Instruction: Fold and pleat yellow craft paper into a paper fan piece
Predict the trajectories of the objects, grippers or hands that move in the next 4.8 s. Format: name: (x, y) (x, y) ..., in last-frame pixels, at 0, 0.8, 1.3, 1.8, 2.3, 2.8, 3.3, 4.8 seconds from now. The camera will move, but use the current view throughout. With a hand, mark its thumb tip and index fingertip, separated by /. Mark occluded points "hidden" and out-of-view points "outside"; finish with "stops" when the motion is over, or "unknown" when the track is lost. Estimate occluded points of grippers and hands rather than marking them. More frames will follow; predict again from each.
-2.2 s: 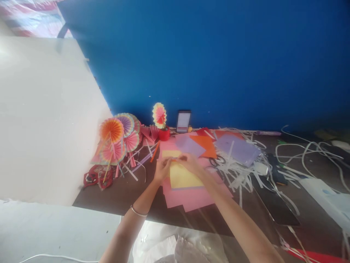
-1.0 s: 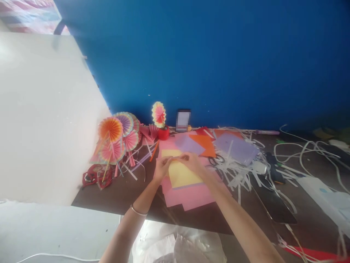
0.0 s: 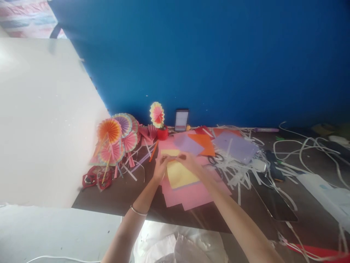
plain yellow paper sheet: (170, 153) (170, 153) (170, 153) (168, 160) (159, 166) stops
narrow orange paper strip: (173, 156) (177, 158) (179, 160) (179, 160) (171, 162) stops
left hand: (171, 157)/(171, 157) (172, 160)/(168, 157) (175, 167)/(176, 158) (180, 177)/(180, 165) (181, 176)/(172, 167) (180, 179)/(171, 166) (178, 184)/(171, 168) (177, 184)/(171, 167)

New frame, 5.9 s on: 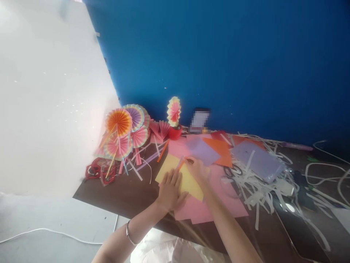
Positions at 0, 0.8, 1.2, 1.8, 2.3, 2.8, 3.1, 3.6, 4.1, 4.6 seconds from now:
yellow paper sheet with colored edging: (190, 183) (190, 184) (190, 184) (189, 183) (190, 183) (191, 183) (190, 180) (193, 180) (199, 184) (208, 209)
plain yellow paper sheet: (166, 168) (166, 168) (166, 168) (166, 168) (166, 168) (166, 168) (166, 168) (166, 168) (170, 175) (169, 178)
narrow orange paper strip: (179, 166) (179, 166) (179, 166) (179, 165) (180, 164) (180, 165) (178, 170) (179, 171) (179, 171) (193, 173)
right hand: (186, 159)/(184, 161) (185, 158)/(184, 160) (185, 158)/(184, 160) (185, 157)/(186, 159) (189, 155)/(188, 156) (184, 157)/(185, 153) (194, 154)/(191, 151) (218, 174)/(214, 166) (218, 176)/(212, 171) (200, 179)/(197, 169)

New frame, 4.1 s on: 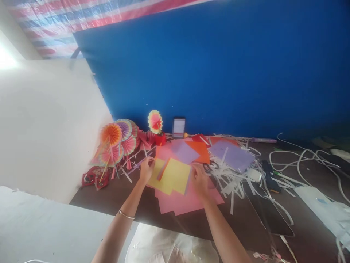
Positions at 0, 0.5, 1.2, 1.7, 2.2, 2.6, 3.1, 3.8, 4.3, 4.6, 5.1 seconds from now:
yellow paper sheet with colored edging: (176, 176) (174, 193) stops
narrow orange paper strip: (162, 170) (174, 169) (180, 176) (181, 176) (178, 176) (176, 175) (176, 175) (172, 170) (166, 168) (166, 169) (170, 170)
white tape backing strip: hidden hidden hidden (195, 165) (187, 172) (182, 178) (182, 178) (186, 167) (183, 164) (184, 165) (182, 170)
lavender paper sheet: (185, 152) (185, 152) (185, 152) (185, 152) (185, 152) (185, 152) (185, 152) (185, 152) (181, 165) (181, 162) (202, 158)
left hand: (155, 161)/(155, 161) (175, 174)/(172, 170) (178, 179)/(178, 179) (176, 176)/(178, 176) (178, 177)/(178, 178) (177, 175)/(178, 176) (177, 176)/(179, 177) (168, 171)/(167, 174) (160, 168)/(161, 169) (160, 168)/(161, 169) (164, 171)/(165, 171)
right hand: (194, 170)/(190, 167) (179, 174)/(178, 167) (181, 174)/(182, 170) (181, 173)/(185, 170) unknown

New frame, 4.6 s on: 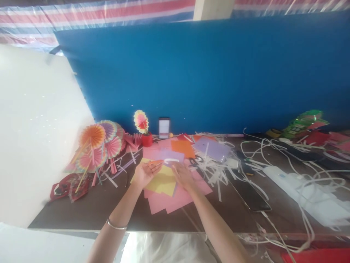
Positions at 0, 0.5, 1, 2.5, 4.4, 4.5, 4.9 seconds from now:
yellow paper sheet with colored edging: (164, 180) (164, 180) (164, 180) (164, 180) (165, 171) (160, 168) (153, 164)
narrow orange paper strip: (154, 165) (159, 165) (161, 168) (160, 164) (163, 164) (160, 164) (155, 164)
lavender paper sheet: (168, 157) (188, 150) stops
large pink paper sheet: (168, 199) (168, 199) (168, 199) (168, 199) (168, 199) (168, 199) (167, 190)
left hand: (148, 165)/(149, 165) (153, 166)/(154, 166) (157, 168)/(158, 168) (152, 166)/(154, 166) (153, 178)/(157, 172) unknown
right hand: (172, 167)/(168, 163) (167, 167)/(166, 160) (170, 163)/(169, 165) (191, 159)/(196, 151) (176, 162)/(175, 165) (172, 163)/(173, 167) (158, 166)/(162, 166)

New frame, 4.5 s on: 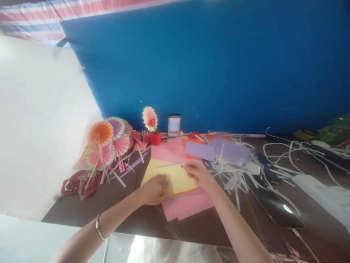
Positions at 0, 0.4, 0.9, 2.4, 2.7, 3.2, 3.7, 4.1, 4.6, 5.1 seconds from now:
narrow orange paper strip: (170, 166) (164, 166) (162, 169) (160, 175) (160, 174) (160, 172) stops
large pink paper sheet: (182, 204) (179, 197) (178, 195) (179, 198) stops
right hand: (184, 166)/(184, 170) (168, 168)/(172, 169) (160, 170)/(165, 170) (159, 172)/(166, 170) (160, 172)/(168, 169) (158, 171)/(167, 170) (164, 169)/(169, 168) (165, 169)/(170, 168) (167, 170)/(171, 168) (168, 170)/(171, 167)

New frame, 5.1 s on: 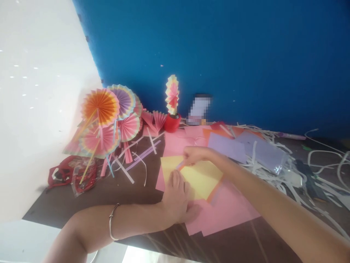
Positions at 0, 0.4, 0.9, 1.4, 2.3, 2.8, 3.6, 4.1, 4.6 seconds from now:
yellow paper sheet with colored edging: (200, 180) (200, 181) (201, 186) (202, 185) (202, 186) (202, 186) (209, 189) stops
plain yellow paper sheet: (168, 169) (168, 169) (170, 173) (169, 176) (169, 176) (169, 176) (191, 217) stops
narrow orange paper strip: (179, 167) (180, 167) (185, 170) (186, 169) (186, 169) (185, 169) (190, 167) stops
large pink paper sheet: (205, 209) (205, 209) (211, 212) (213, 215) (213, 215) (213, 215) (221, 222) stops
left hand: (199, 205)/(183, 180) (200, 205)/(185, 178) (202, 211)/(188, 186) (205, 216)/(188, 188) (204, 215)/(188, 189) (205, 216)/(188, 189) (204, 212)/(195, 179) stops
right hand: (188, 168)/(192, 164) (184, 169)/(192, 164) (193, 169)/(190, 169) (193, 160)/(194, 160) (189, 160)/(193, 161) (189, 159)/(192, 160) (192, 156)/(192, 156) (191, 153)/(192, 155) (191, 153)/(191, 155)

